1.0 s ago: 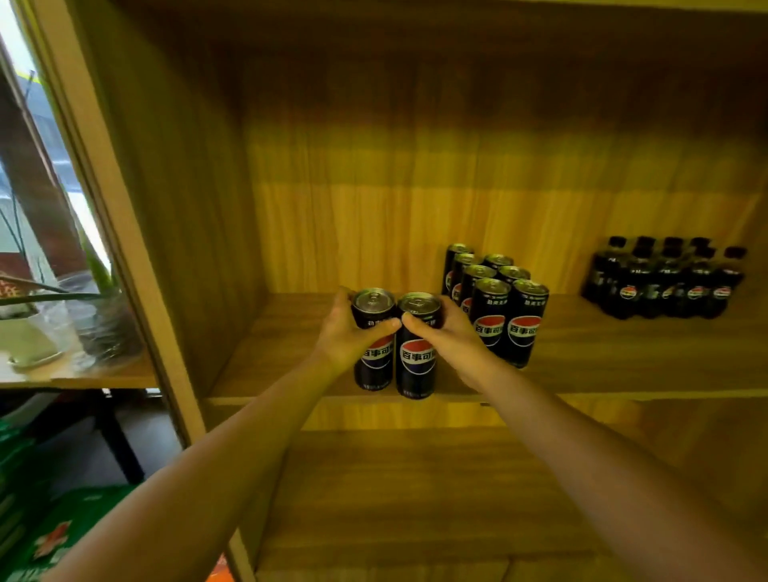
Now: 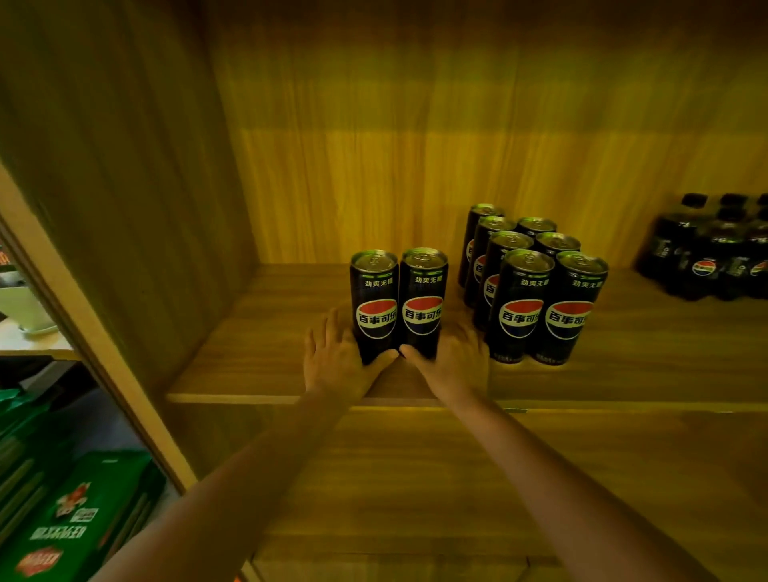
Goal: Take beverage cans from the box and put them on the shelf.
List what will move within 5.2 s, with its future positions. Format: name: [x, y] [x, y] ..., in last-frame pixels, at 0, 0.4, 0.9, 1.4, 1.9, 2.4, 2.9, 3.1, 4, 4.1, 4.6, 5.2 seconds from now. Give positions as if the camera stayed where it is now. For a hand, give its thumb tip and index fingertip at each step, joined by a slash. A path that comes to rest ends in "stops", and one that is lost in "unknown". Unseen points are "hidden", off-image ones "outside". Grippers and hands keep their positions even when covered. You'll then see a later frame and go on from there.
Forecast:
black Pepsi can: [376, 307] [378, 283] [382, 264] stops
black Pepsi can: [421, 305] [421, 285] [426, 263] stops
left hand: [395, 348]/[353, 311] [392, 325]/[358, 292] [379, 342]/[327, 298] [286, 411]/[261, 319] outside/[109, 466] outside outside outside outside outside outside outside/[170, 495]
right hand: [403, 341]/[436, 333] [402, 323]/[436, 327] [393, 326]/[439, 302] [342, 378]/[355, 289] outside/[244, 474] outside outside outside outside outside outside outside/[324, 545]

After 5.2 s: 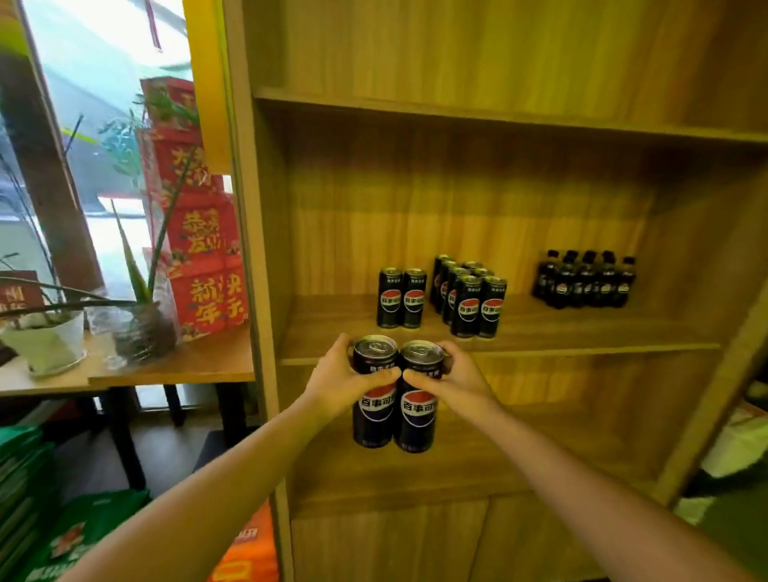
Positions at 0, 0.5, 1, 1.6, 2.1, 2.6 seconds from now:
black Pepsi can: [374, 392] [401, 312] [398, 306] stops
black Pepsi can: [419, 397] [427, 314] [421, 307] stops
left hand: [402, 368]/[369, 336] [417, 303]/[392, 286] [411, 297]/[390, 283] [406, 327]/[373, 319] [399, 332]/[375, 315] [396, 330]/[362, 309]
right hand: [402, 372]/[420, 343] [413, 304]/[422, 292] [407, 298]/[416, 285] [408, 329]/[426, 326] [410, 316]/[424, 342] [405, 330]/[432, 315]

